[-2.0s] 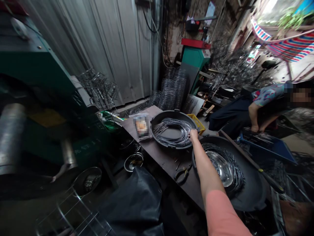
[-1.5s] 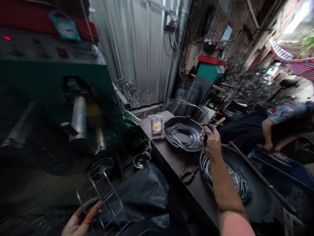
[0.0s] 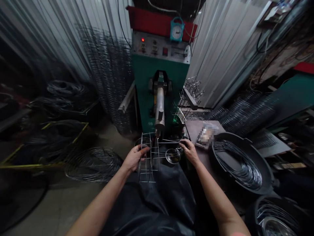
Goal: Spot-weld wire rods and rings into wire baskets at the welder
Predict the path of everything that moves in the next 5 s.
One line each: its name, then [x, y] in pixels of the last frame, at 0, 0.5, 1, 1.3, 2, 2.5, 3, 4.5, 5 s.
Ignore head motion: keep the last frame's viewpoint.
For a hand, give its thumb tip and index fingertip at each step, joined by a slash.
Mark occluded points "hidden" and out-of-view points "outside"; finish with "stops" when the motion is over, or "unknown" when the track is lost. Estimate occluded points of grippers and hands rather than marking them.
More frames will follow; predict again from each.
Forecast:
small wire grid basket: [149, 157] [149, 153] [149, 152] [150, 150] [147, 147] [150, 150] [149, 146] [147, 149] [146, 163]
U-shaped wire rod: [171, 144] [170, 142] [169, 140] [172, 137] [171, 135] [166, 139] [165, 137] [166, 135] [172, 149]
left hand: [150, 149]/[147, 148] [150, 144]/[147, 144] [151, 142]/[148, 143] [150, 141]/[147, 142] [148, 141]/[145, 141] [151, 142]/[148, 142] [150, 139]/[147, 139] [151, 136]/[147, 136] [145, 154]/[141, 153]
right hand: [179, 143]/[178, 143] [178, 140]/[177, 140] [179, 140]/[178, 139] [192, 146]/[190, 145] [183, 149]/[182, 149] [171, 143]/[169, 144] [170, 140]/[169, 140] [169, 137]/[169, 137] [169, 163]/[170, 158]

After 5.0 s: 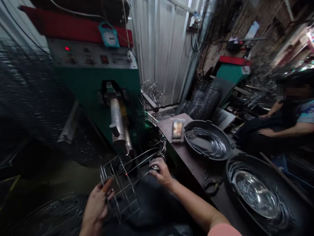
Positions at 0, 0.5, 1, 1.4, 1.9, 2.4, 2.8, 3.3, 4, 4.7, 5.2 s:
small wire grid basket: [119, 188] [106, 217] outside [122, 232] outside outside outside outside [107, 233] [110, 224] [120, 195]
U-shaped wire rod: [146, 157] [143, 158] [160, 180] [161, 198] [161, 209] [160, 194] [154, 193] [153, 204] [139, 207] [135, 197] [137, 176]
left hand: [115, 179]/[111, 178] [82, 214]/[92, 203] unknown
right hand: [147, 173]/[147, 167] [139, 223]/[131, 223] [134, 188]/[128, 198] [135, 183]/[125, 191] [171, 186]/[166, 181] [182, 177]/[180, 172] [173, 170]/[169, 166] [172, 183]/[166, 181] [150, 203]/[144, 198] [141, 190]/[139, 188] [140, 165]/[139, 166]

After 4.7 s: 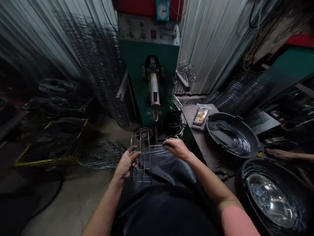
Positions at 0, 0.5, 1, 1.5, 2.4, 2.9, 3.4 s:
small wire grid basket: [141, 157] [148, 145] [149, 136] [150, 133] [151, 133] [150, 131] [150, 128]
U-shaped wire rod: [158, 149] [161, 138] [160, 130] [160, 126] [165, 124] [162, 122] [162, 120]
left hand: [141, 153]/[136, 148] [148, 136]/[143, 135] [149, 128]/[144, 127] [150, 124]/[145, 125] [151, 124]/[146, 124] [150, 122]/[145, 124] [149, 118]/[144, 119]
right hand: [163, 147]/[161, 146] [165, 132]/[164, 132] [165, 125]/[164, 125] [166, 120]/[164, 122] [168, 124]/[171, 124] [163, 121]/[167, 123] [163, 118]/[167, 119]

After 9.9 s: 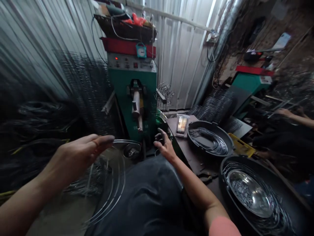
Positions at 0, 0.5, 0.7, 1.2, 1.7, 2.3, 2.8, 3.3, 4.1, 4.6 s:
large round wire basket with handle: [101, 187] [115, 184] [111, 199] [128, 195] [134, 192] [133, 187] [132, 185] [133, 187] [136, 191] [138, 181]
left hand: [107, 147]/[116, 141] [108, 131]/[114, 121] [100, 129]/[107, 119] [122, 136]/[125, 132] [130, 138]/[132, 138] [131, 140]/[134, 138] [130, 141]/[134, 139] [131, 139]/[133, 138] [131, 139]/[135, 137] [133, 132]/[137, 132]
right hand: [156, 142]/[159, 129] [151, 129]/[145, 123] [142, 127]/[137, 123] [144, 130]/[143, 133] [147, 137]/[145, 139] [147, 142]/[141, 137] [146, 142]/[140, 137] [146, 141]/[141, 137] [148, 140]/[142, 137] [147, 131]/[144, 130]

